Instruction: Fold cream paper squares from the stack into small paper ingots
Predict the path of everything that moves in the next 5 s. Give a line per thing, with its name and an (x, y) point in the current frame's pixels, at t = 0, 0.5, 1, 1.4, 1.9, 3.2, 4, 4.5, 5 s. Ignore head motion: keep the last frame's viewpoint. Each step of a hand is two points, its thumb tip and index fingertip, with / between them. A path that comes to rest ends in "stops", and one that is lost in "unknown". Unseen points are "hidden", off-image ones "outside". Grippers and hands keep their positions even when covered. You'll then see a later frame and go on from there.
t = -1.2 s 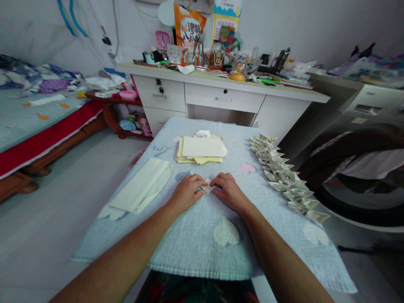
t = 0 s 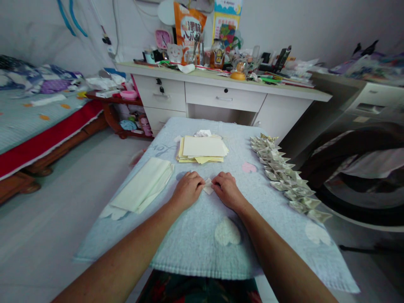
left hand: (203, 185)/(204, 187) (204, 184)/(203, 187) (204, 184)/(202, 187) (204, 183)/(202, 187) (204, 183)/(201, 186) (205, 184)/(212, 182) stops
right hand: (212, 186)/(212, 187) (214, 185)/(214, 186) (215, 183)/(215, 186) (214, 183)/(216, 185) (214, 182)/(216, 184) (213, 182)/(216, 184) (212, 182)/(216, 183) (207, 183)/(215, 182) (220, 184)/(220, 177)

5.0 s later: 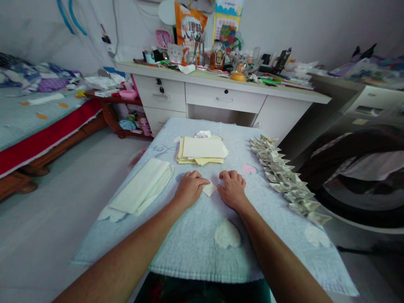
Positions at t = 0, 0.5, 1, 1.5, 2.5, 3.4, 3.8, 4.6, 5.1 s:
left hand: (203, 185)/(211, 183) (203, 186)/(209, 176) (207, 183)/(205, 182) (211, 187)/(207, 187) (207, 185)/(206, 182) (203, 192)/(206, 194) (204, 191)/(206, 192) (202, 187)/(201, 190) (202, 186)/(200, 189)
right hand: (220, 185)/(220, 178) (212, 187)/(215, 185) (209, 185)/(211, 182) (211, 182)/(213, 186) (211, 187)/(213, 187) (215, 193)/(211, 193) (212, 191)/(209, 193) (212, 187)/(213, 190) (213, 184)/(215, 188)

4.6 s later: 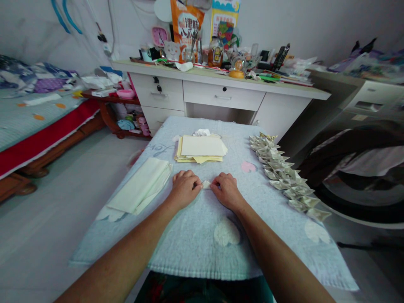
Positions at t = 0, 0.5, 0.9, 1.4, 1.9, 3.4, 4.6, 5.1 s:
left hand: (201, 186)/(200, 188) (201, 184)/(199, 187) (201, 185)/(199, 187) (200, 183)/(198, 186) (205, 184)/(210, 184) (205, 184)/(209, 185) (205, 187)/(202, 189) (206, 186)/(202, 188)
right hand: (211, 185)/(213, 189) (212, 183)/(214, 187) (211, 184)/(214, 186) (211, 184)/(213, 185) (211, 183)/(213, 185) (213, 184)/(212, 175) (213, 188)/(214, 189) (212, 187)/(214, 189)

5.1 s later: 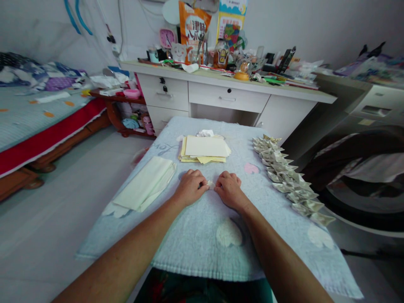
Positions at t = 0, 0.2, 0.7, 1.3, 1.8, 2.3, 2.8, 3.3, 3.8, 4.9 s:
left hand: (209, 187)/(205, 188) (207, 186)/(204, 187) (207, 184)/(204, 187) (204, 184)/(200, 187) (201, 181)/(200, 184) (204, 186)/(201, 185) (205, 187)/(205, 185) (208, 187)/(206, 186) stops
right hand: (215, 188)/(217, 190) (216, 188)/(217, 190) (211, 186)/(211, 187) (209, 185)/(210, 187) (208, 185)/(210, 186) (212, 185)/(216, 183) (212, 186)/(217, 181) (211, 189)/(214, 181) (212, 188)/(214, 189) (213, 188)/(214, 191)

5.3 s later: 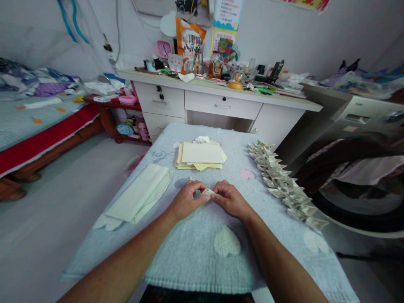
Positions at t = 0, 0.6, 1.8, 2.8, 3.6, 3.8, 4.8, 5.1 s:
left hand: (208, 196)/(206, 195) (205, 190)/(203, 194) (206, 192)/(206, 193) (208, 193)/(205, 196) (206, 188)/(204, 190) (206, 189)/(203, 186) (211, 198)/(209, 187) (210, 197)/(208, 186)
right hand: (210, 195)/(214, 200) (211, 196)/(212, 200) (208, 199)/(210, 199) (208, 196)/(208, 202) (206, 198)/(212, 203) (209, 195)/(210, 197) (211, 194)/(214, 196) (211, 192)/(215, 190)

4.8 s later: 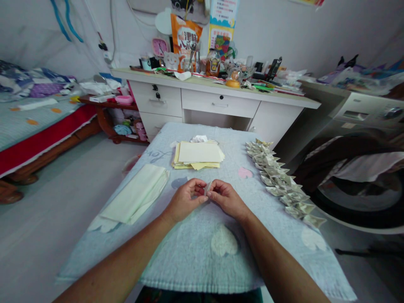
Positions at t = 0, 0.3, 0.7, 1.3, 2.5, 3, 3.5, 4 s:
left hand: (208, 197)/(206, 187) (207, 196)/(205, 186) (204, 191)/(202, 184) (207, 194)/(202, 182) (208, 198)/(204, 202) (209, 196)/(206, 201) (208, 197)/(204, 201) (203, 190)/(201, 191)
right hand: (208, 193)/(211, 196) (208, 192)/(212, 189) (209, 194)/(205, 189) (207, 192)/(209, 184) (207, 192)/(209, 194) (207, 191)/(209, 195) (206, 191)/(209, 199) (211, 192)/(208, 190)

